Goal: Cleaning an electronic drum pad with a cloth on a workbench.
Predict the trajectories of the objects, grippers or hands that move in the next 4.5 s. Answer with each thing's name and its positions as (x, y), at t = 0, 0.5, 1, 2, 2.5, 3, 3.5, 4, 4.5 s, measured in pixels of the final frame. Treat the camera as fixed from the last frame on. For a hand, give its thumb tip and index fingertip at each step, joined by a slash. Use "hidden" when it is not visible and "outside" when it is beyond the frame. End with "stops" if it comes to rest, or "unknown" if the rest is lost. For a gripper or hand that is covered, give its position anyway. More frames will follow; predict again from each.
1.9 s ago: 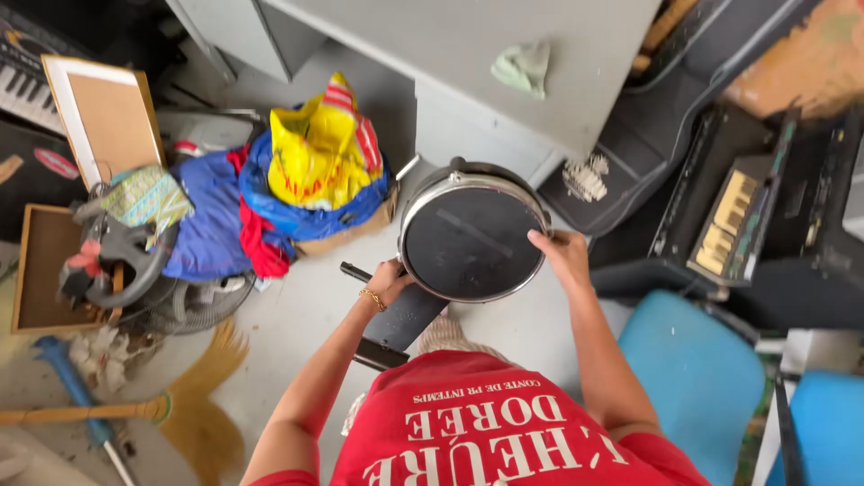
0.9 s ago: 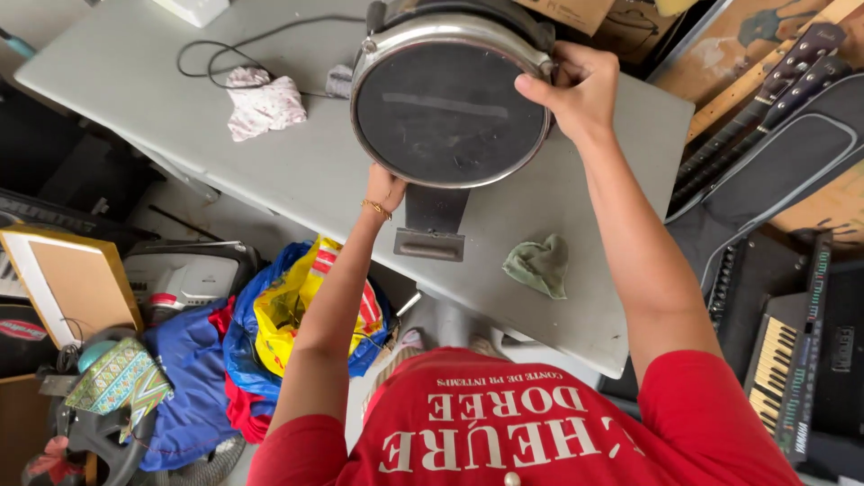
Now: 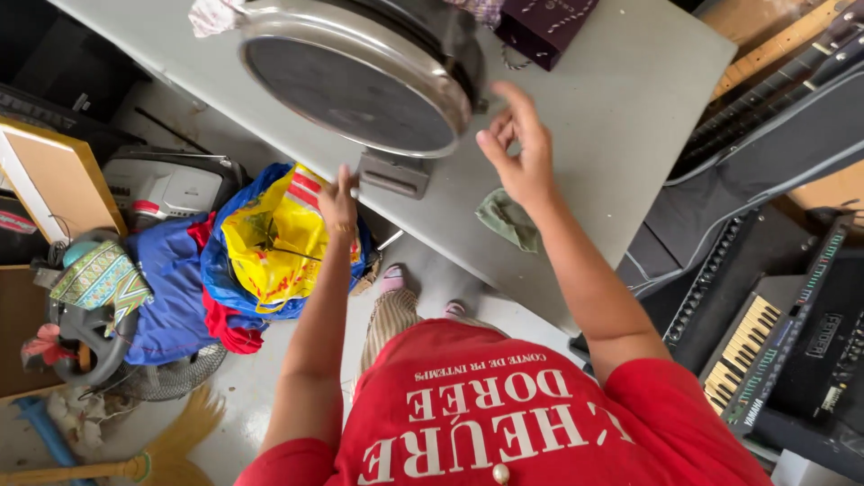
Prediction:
black electronic drum pad with chrome rim and stand: (356, 81) (356, 81) (356, 81) (356, 81) (356, 81) (356, 81) (356, 81) (440, 69) (447, 60)
light green cleaning cloth: (508, 219) (526, 262) (488, 373) outside outside (387, 403) (410, 244) (457, 218) (359, 246)
left hand: (347, 170)/(357, 178) (471, 270)/(480, 275) (470, 344)/(475, 340) outside outside/(427, 472) (380, 385)/(387, 354) (330, 127)/(304, 92) (355, 99)/(357, 89) (385, 132)/(391, 124)
right hand: (479, 135)/(500, 84) (523, 277)/(530, 268) (498, 388)/(500, 381) outside outside/(442, 482) (391, 384)/(403, 362) (414, 234)/(433, 212) (498, 214)/(507, 199) (388, 251)/(394, 235)

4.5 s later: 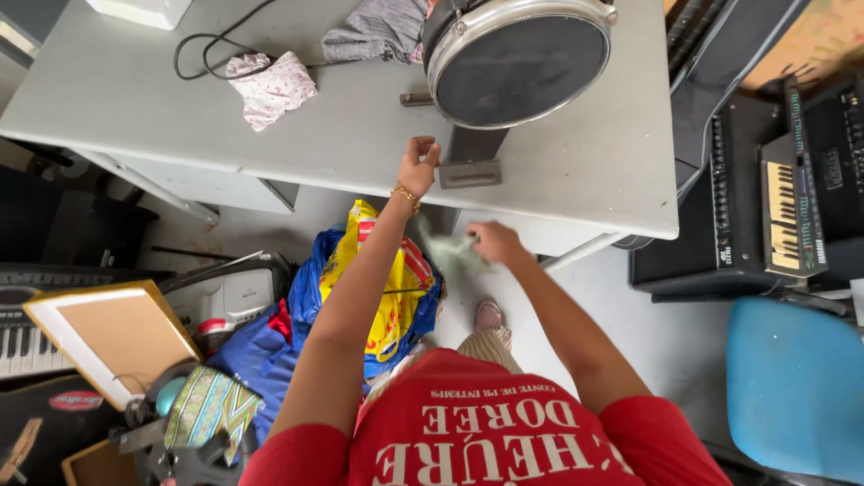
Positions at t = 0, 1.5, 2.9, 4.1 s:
black electronic drum pad with chrome rim and stand: (518, 57) (518, 57) (515, 63) (502, 66)
light green cleaning cloth: (452, 252) (515, 202) (497, 132) (516, 91)
left hand: (434, 154)/(431, 148) (480, 171)/(473, 144) (468, 44)/outside (453, 43)/outside
right hand: (475, 246)/(470, 234) (544, 183)/(535, 171) (467, 146)/(463, 137) (476, 124)/(472, 94)

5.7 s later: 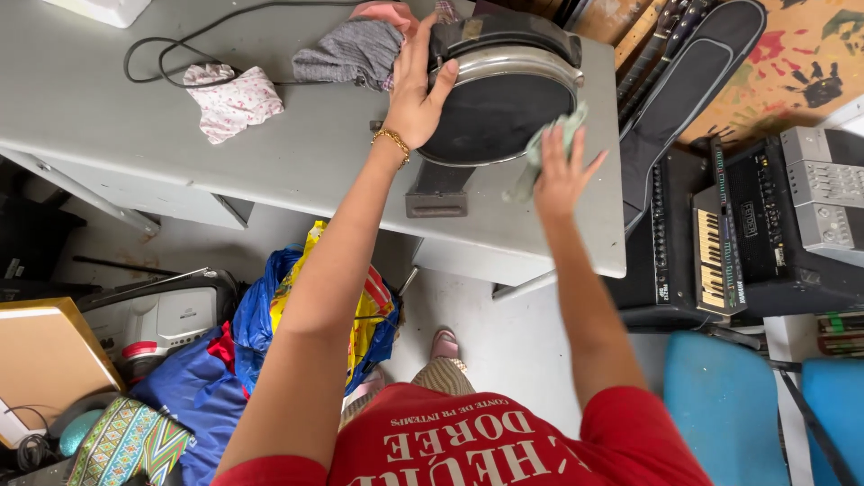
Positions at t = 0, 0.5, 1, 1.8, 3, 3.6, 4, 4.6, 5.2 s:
black electronic drum pad with chrome rim and stand: (499, 100) (508, 99) (502, 106) (508, 104) (511, 115) (505, 102) stops
light green cleaning cloth: (551, 143) (489, 214) (565, 127) (585, 154) (569, 195) (534, 218) (544, 235) (554, 209) (563, 233)
left hand: (455, 65)/(430, 16) (464, 65)/(442, 20) (461, 64)/(436, 19) (460, 64)/(436, 25) (468, 71)/(451, 47) (519, 258)/(517, 246) (548, 224)/(542, 214) (528, 199)/(522, 196) (543, 237)/(540, 221)
right hand: (555, 160)/(546, 127) (510, 205)/(516, 207) (539, 127)/(550, 106) (542, 146)/(556, 130) (554, 174)/(551, 164) (540, 244)/(545, 258) (583, 213)/(585, 211) (570, 191)/(560, 189) (578, 220)/(569, 208)

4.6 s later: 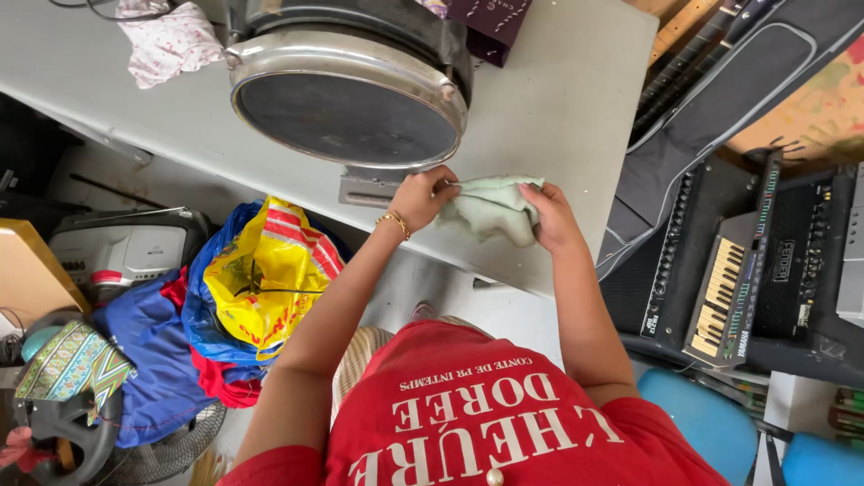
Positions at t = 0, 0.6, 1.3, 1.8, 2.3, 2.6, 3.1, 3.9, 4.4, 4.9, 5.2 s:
black electronic drum pad with chrome rim and stand: (348, 92) (348, 92) (348, 92) (348, 92) (348, 92) (348, 92) (348, 92) (348, 92) (348, 92) (331, 45) (331, 52)
light green cleaning cloth: (493, 208) (479, 242) (582, 120) (584, 96) (521, 167) (577, 112) (488, 225) (497, 204) (470, 205) (313, 81) (326, 72)
left hand: (457, 190)/(454, 184) (446, 243)/(451, 221) (532, 125)/(545, 117) (568, 72)/(562, 65) (564, 118)/(556, 110) (573, 104)/(555, 92) (463, 257)/(462, 247) (486, 210)/(490, 199) (442, 201)/(450, 177) (256, 59)/(209, 6) (272, 47)/outside
right hand: (518, 189)/(512, 184) (507, 230)/(498, 212) (625, 137)/(629, 126) (639, 92)/(647, 79) (565, 129)/(570, 111) (617, 106)/(619, 96) (533, 264)/(527, 252) (508, 182)/(507, 166) (471, 195)/(469, 185) (330, 93)/(318, 90) (337, 93)/(340, 92)

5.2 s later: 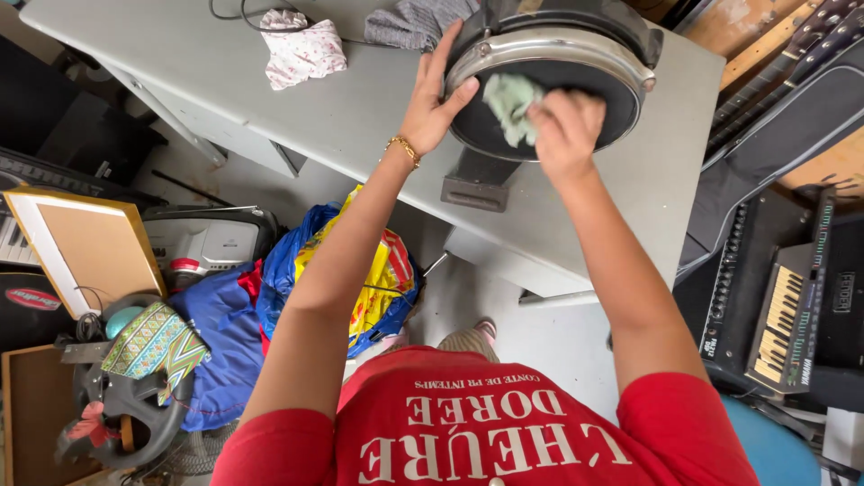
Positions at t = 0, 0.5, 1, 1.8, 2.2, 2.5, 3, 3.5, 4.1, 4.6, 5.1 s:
black electronic drum pad with chrome rim and stand: (545, 89) (545, 89) (550, 90) (542, 91) (534, 91) (565, 96) (542, 95) (537, 96) (535, 100) (534, 101) (526, 102)
light green cleaning cloth: (513, 105) (459, 140) (502, 167) (616, 100) (633, 43) (447, 23) outside (606, 25) (631, 48) (615, 67) (523, 51)
left hand: (476, 83)/(454, 23) (478, 89)/(453, 27) (480, 95)/(452, 31) (479, 91)/(450, 27) (477, 97)/(450, 31) (474, 95)/(453, 45) (477, 101)/(450, 30) (473, 102)/(445, 31) stops
right hand: (519, 123)/(523, 122) (463, 143)/(463, 135) (515, 165)/(516, 167) (628, 101)/(645, 118) (635, 44)/(675, 6) (470, 26)/(471, 7) outside (600, 32)/(605, 7) (620, 57)/(630, 32) (599, 90)/(618, 67) (524, 81)/(540, 57)

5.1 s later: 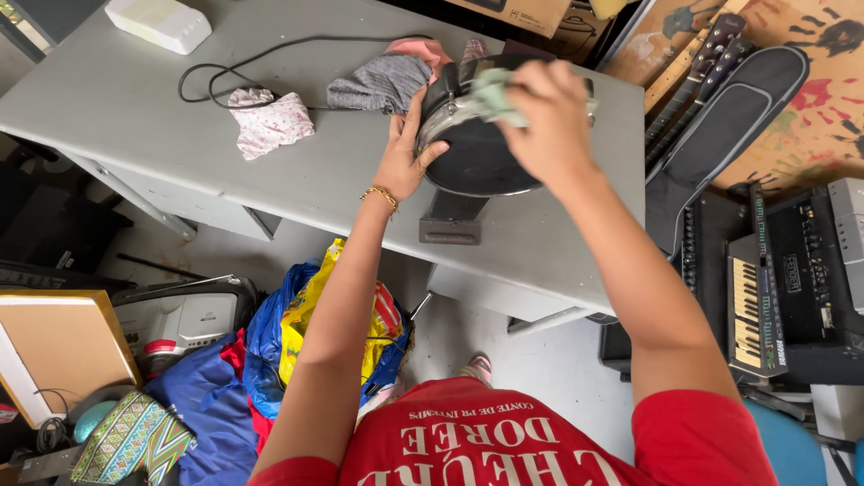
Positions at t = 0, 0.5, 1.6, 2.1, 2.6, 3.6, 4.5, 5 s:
black electronic drum pad with chrome rim and stand: (497, 138) (510, 133) (522, 133) (522, 130) (543, 125) (529, 122) (545, 120) (539, 124)
light green cleaning cloth: (491, 97) (445, 104) (588, 158) (579, 127) (604, 131) (591, 144) (584, 146) (586, 153)
left hand: (450, 146)/(420, 89) (448, 148)/(419, 90) (536, 79)/(521, 57) (577, 77)/(554, 63) (580, 118)/(596, 99) (575, 121)/(585, 117) (580, 106)/(584, 109) (582, 121)/(581, 121)
right hand: (495, 121)/(506, 101) (465, 123)/(466, 104) (590, 151)/(591, 151) (573, 129)/(583, 99) (597, 141)/(614, 111) (585, 145)/(593, 125) stops

